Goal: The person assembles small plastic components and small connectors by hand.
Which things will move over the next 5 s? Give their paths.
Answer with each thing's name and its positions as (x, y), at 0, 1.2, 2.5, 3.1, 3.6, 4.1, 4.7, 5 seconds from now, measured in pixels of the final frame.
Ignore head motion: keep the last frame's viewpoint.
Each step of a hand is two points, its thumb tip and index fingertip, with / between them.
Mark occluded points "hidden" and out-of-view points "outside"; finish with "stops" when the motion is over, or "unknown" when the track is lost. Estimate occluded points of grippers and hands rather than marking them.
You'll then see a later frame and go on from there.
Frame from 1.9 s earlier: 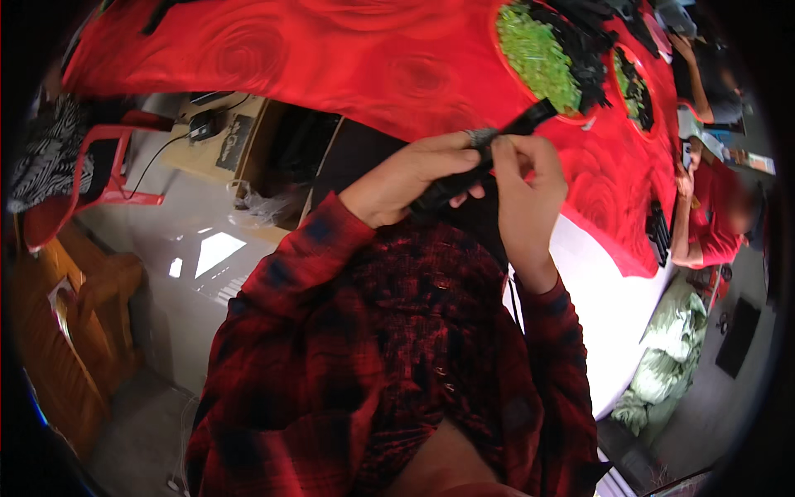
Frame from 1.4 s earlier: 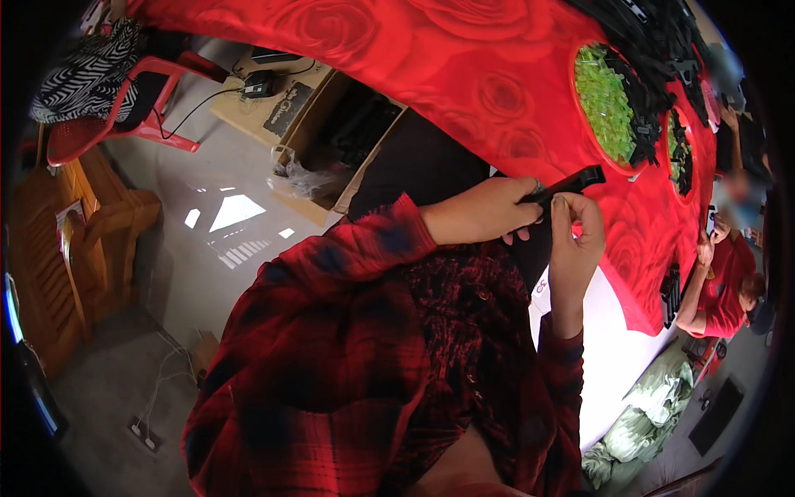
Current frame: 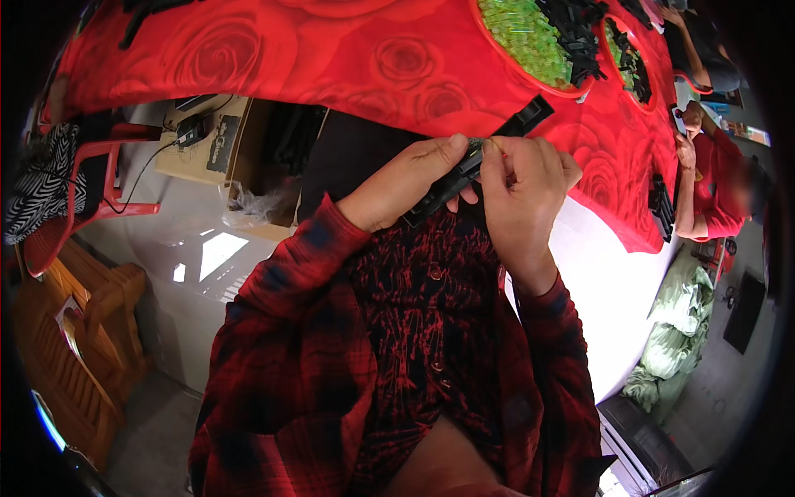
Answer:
long black plastic housing: (478, 162) (468, 152) (480, 150) (480, 149) (474, 158) (481, 156) (490, 147) (487, 144)
left hand: (460, 129)/(487, 166) (466, 162)/(458, 167) (472, 163)/(473, 164) (469, 164)/(471, 163) (474, 162)/(480, 158) (454, 159)/(488, 154) (476, 178)/(482, 163) (474, 166)/(480, 166)
right hand: (490, 152)/(495, 153) (481, 154)/(483, 153) (497, 155)/(535, 111) (480, 150)/(511, 112) (480, 143)/(494, 109) (487, 139)/(496, 107) (496, 131)/(507, 107) (496, 127)/(506, 112)

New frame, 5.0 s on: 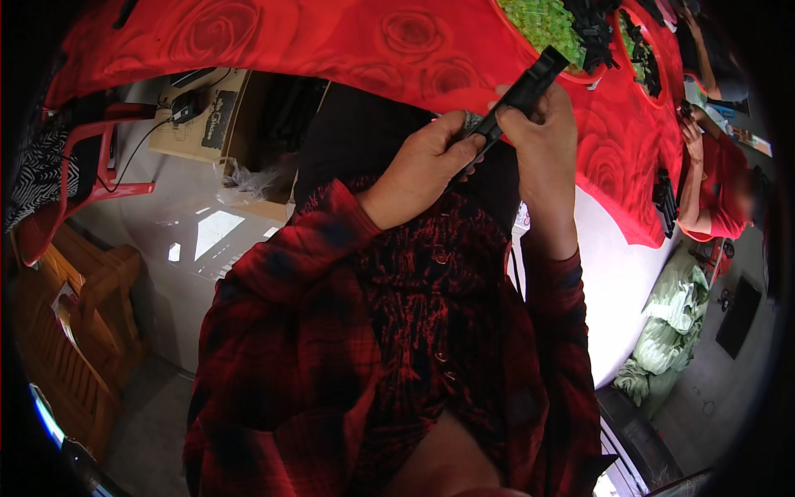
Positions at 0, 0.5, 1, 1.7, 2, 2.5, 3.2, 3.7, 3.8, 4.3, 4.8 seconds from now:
long black plastic housing: (497, 123) (495, 117) (497, 119) (495, 120) (493, 121) (489, 130) (485, 141) (474, 138) (476, 140) (486, 141) (482, 132)
left hand: (482, 144)/(487, 145) (476, 142)/(485, 135) (480, 141)/(479, 140) (478, 148)/(487, 143) (478, 151)/(484, 145) (483, 137)/(485, 121) (481, 145)/(473, 133) (473, 142)/(465, 133) (474, 145)/(468, 135) (481, 143)/(482, 139) (478, 127)/(472, 135)
right hand: (506, 105)/(518, 91) (497, 110)/(508, 94) (499, 115)/(508, 97) (498, 118)/(507, 93) (495, 121)/(503, 93) (470, 133)/(495, 94) (477, 150)/(500, 97) (472, 180)/(493, 110) (472, 181)/(493, 114) (474, 182)/(496, 121) (484, 172)/(499, 116)

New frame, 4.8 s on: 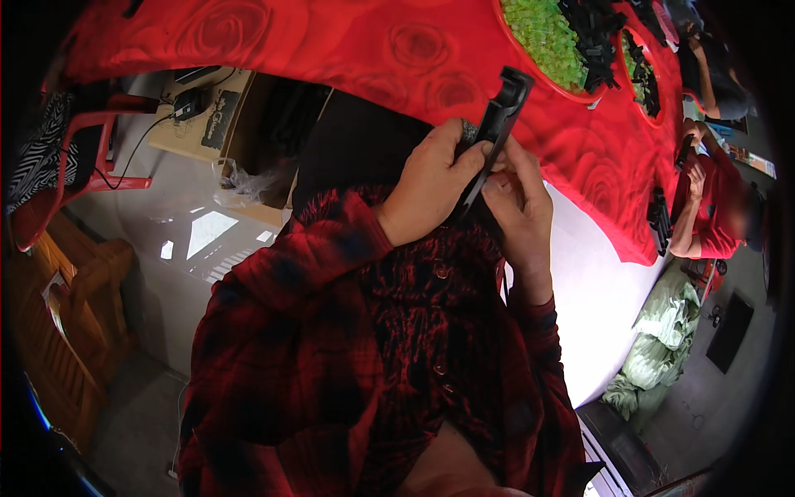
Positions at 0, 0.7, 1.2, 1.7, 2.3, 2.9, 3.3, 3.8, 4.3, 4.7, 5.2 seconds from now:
long black plastic housing: (484, 148) (497, 160) (499, 170) (498, 173) (504, 169) (501, 174) (497, 171) (501, 174) (511, 167) (505, 167) (496, 162)
left hand: (481, 144)/(474, 151) (495, 170)/(480, 166) (485, 178)/(487, 176) (488, 176)/(483, 170) (493, 183)/(502, 177) (491, 185)/(503, 181) (505, 175)/(516, 177) (506, 150)/(515, 178) (494, 179)/(501, 176) (484, 171)/(484, 174) (486, 175)/(470, 156)
right hand: (484, 188)/(502, 133) (552, 117)/(543, 92) (557, 130)/(545, 99) (558, 139)/(550, 109) (566, 126)/(552, 97) (555, 121)/(544, 99) (567, 111)/(544, 90) (570, 115)/(549, 94) (577, 128)/(564, 100) (580, 155)/(573, 129) (503, 179)/(503, 165)

